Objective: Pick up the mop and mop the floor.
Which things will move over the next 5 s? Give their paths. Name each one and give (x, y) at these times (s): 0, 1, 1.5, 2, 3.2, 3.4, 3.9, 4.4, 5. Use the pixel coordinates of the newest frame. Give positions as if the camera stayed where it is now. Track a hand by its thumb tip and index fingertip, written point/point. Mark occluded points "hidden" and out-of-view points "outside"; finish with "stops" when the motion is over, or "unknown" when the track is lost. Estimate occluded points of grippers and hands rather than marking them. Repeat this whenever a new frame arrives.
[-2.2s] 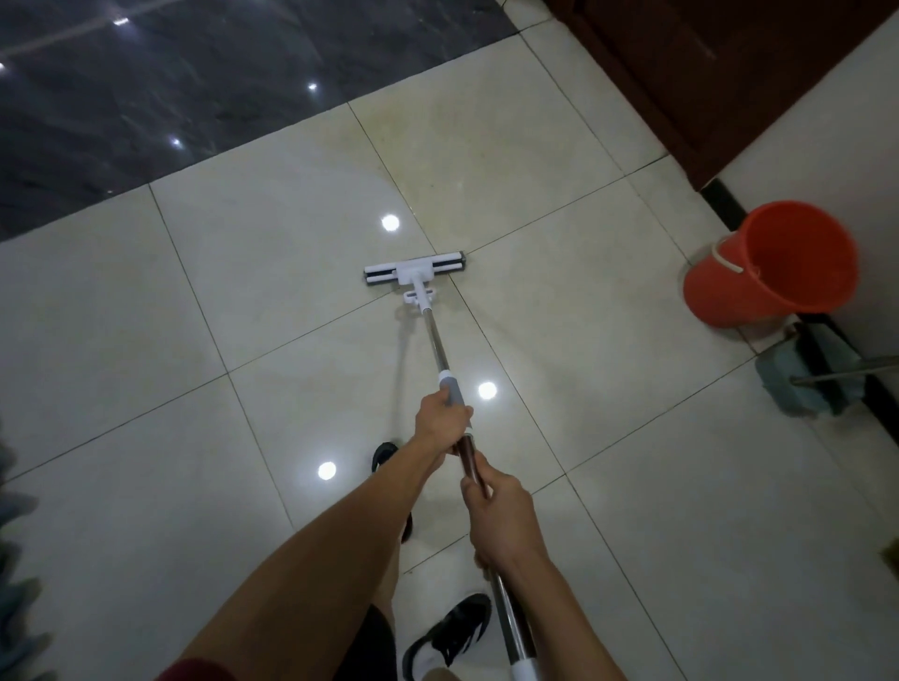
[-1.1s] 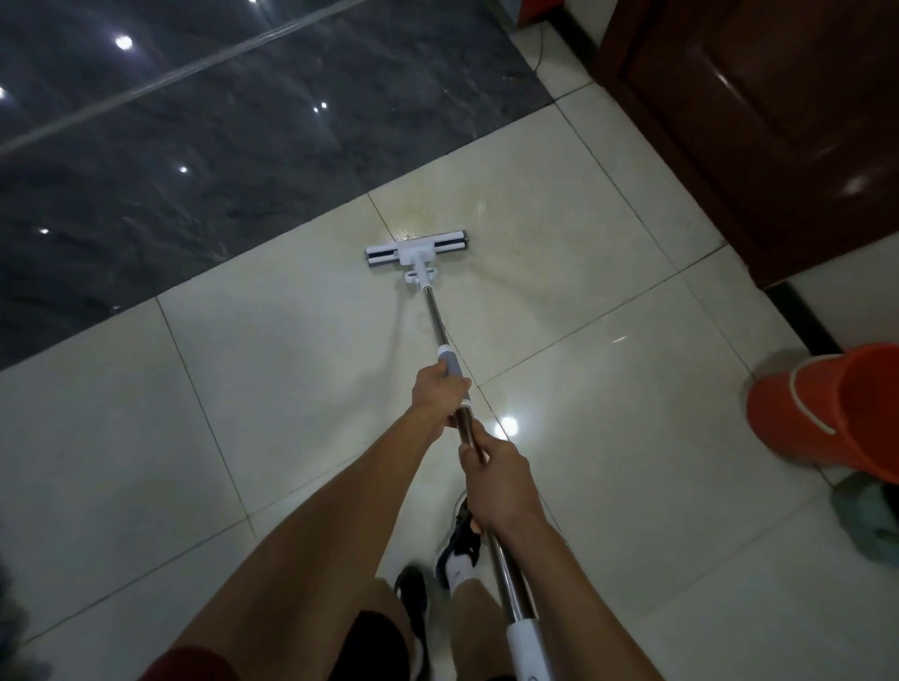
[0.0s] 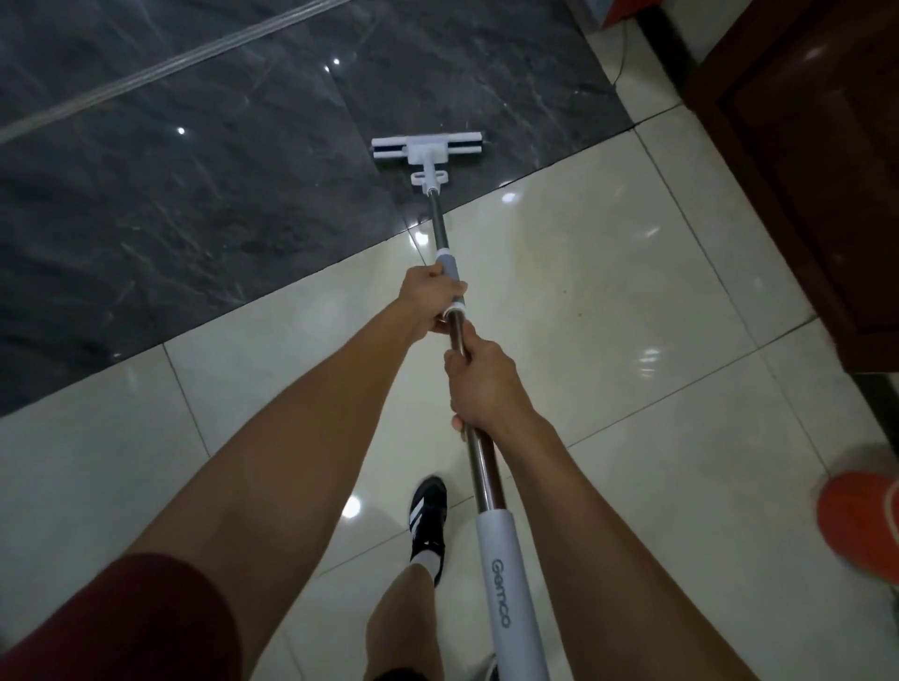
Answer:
white sponge mop with metal pole: (448, 267) outside (446, 545) (427, 506) outside outside outside outside outside
left hand: (466, 287)/(457, 285) (544, 668)/(532, 651) (467, 542)/(461, 538) (448, 505)/(444, 500) outside outside outside outside outside
right hand: (454, 350)/(457, 323) outside outside/(473, 633) (448, 635)/(446, 590) outside outside outside outside outside

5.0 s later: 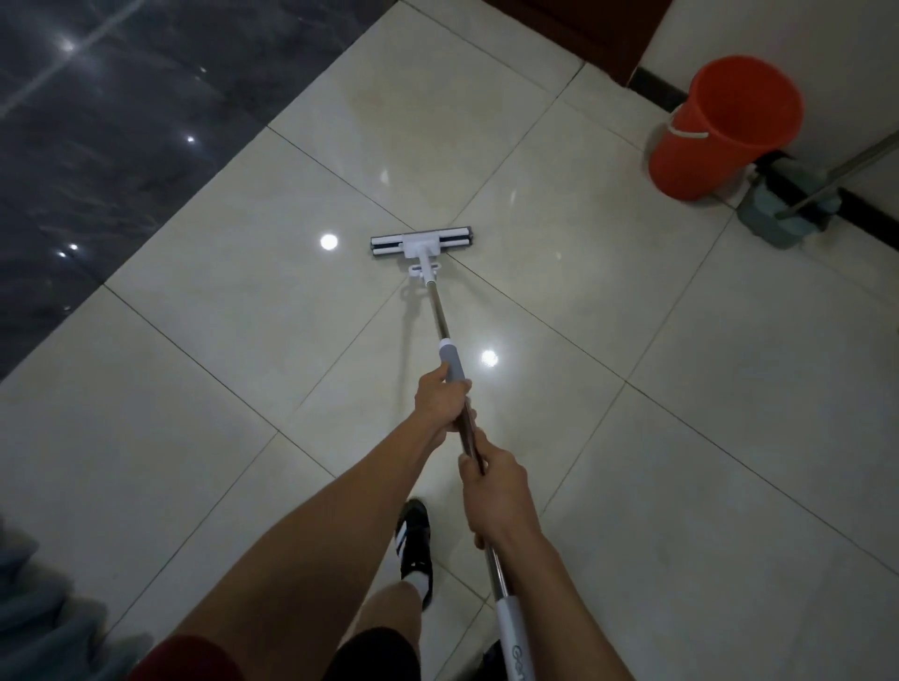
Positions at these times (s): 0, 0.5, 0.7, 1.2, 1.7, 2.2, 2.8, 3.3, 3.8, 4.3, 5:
white sponge mop with metal pole: (451, 359) (439, 225) (445, 162) (423, 38) outside outside outside (427, 101) (399, 186) (408, 300) (465, 434)
left hand: (467, 386)/(445, 365) (453, 261)/(438, 251) (457, 196)/(441, 191) (430, 78)/(433, 83) outside outside (392, 26)/(391, 36) (439, 143)/(436, 150) (413, 225)/(410, 222) (418, 334)/(416, 321) (465, 457)/(466, 454)
right hand: (468, 455)/(462, 431) (454, 279)/(452, 267) (464, 203)/(460, 197) (443, 61)/(436, 68) outside outside outside/(385, 0) (443, 139)/(440, 138) (383, 256)/(398, 244) (401, 414)/(413, 372) (467, 553)/(458, 537)

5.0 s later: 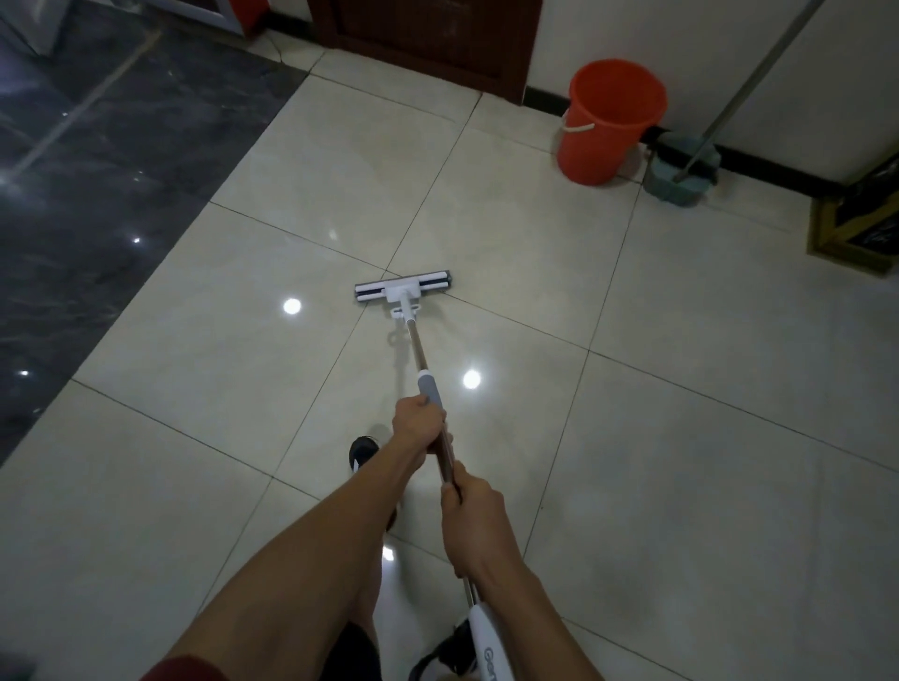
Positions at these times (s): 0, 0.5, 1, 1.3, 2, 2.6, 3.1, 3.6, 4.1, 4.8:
white sponge mop with metal pole: (430, 389) (372, 240) (362, 130) (361, 66) outside outside (427, 28) (460, 85) (493, 174) (646, 303)
left hand: (438, 416)/(439, 415) (384, 272)/(377, 263) (370, 159)/(370, 158) (369, 97)/(370, 94) outside (349, 2)/(349, 3) (436, 61)/(441, 67) (469, 118)/(472, 107) (506, 206)/(511, 206) (649, 329)/(650, 334)
right hand: (449, 478)/(440, 472) (376, 285)/(376, 274) (366, 152)/(367, 146) (367, 81)/(367, 80) outside outside (449, 38)/(446, 49) (487, 106)/(480, 117) (526, 213)/(519, 215) (737, 345)/(705, 345)

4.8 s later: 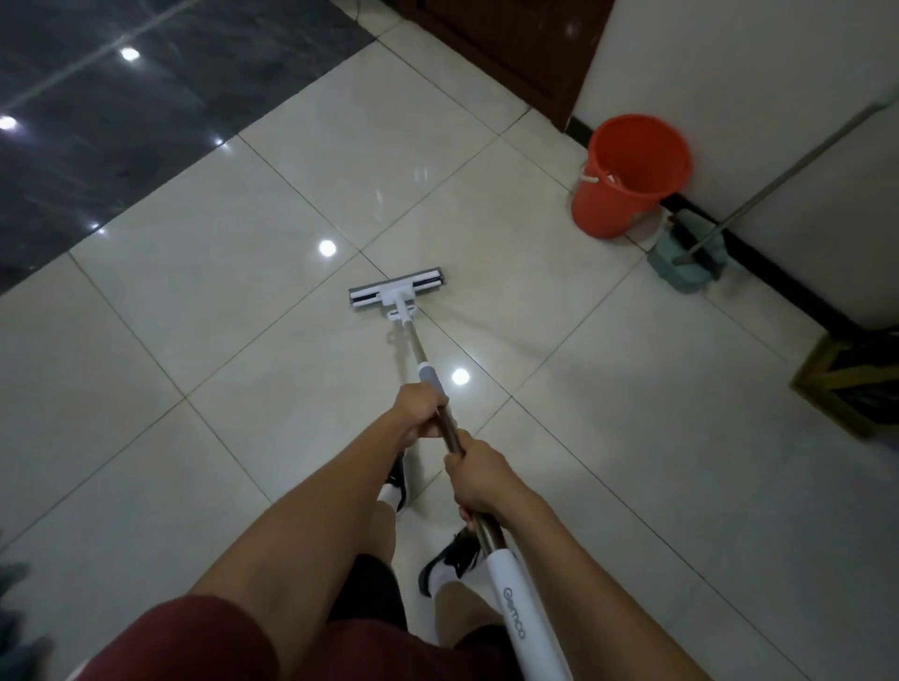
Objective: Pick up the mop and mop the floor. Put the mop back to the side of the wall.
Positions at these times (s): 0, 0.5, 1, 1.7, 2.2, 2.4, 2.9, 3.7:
white sponge mop with metal pole: (430, 379) (481, 389) (501, 306) (600, 173) (597, 47) (589, 10) outside outside
left hand: (442, 403)/(444, 409) (491, 412)/(492, 397) (505, 334)/(526, 310) (590, 206)/(588, 200) (592, 88)/(586, 86) (585, 48)/(577, 48) outside outside
right hand: (455, 453)/(448, 440) (543, 466)/(548, 473) (581, 328)/(591, 328) (692, 117)/(679, 114) outside outside outside outside

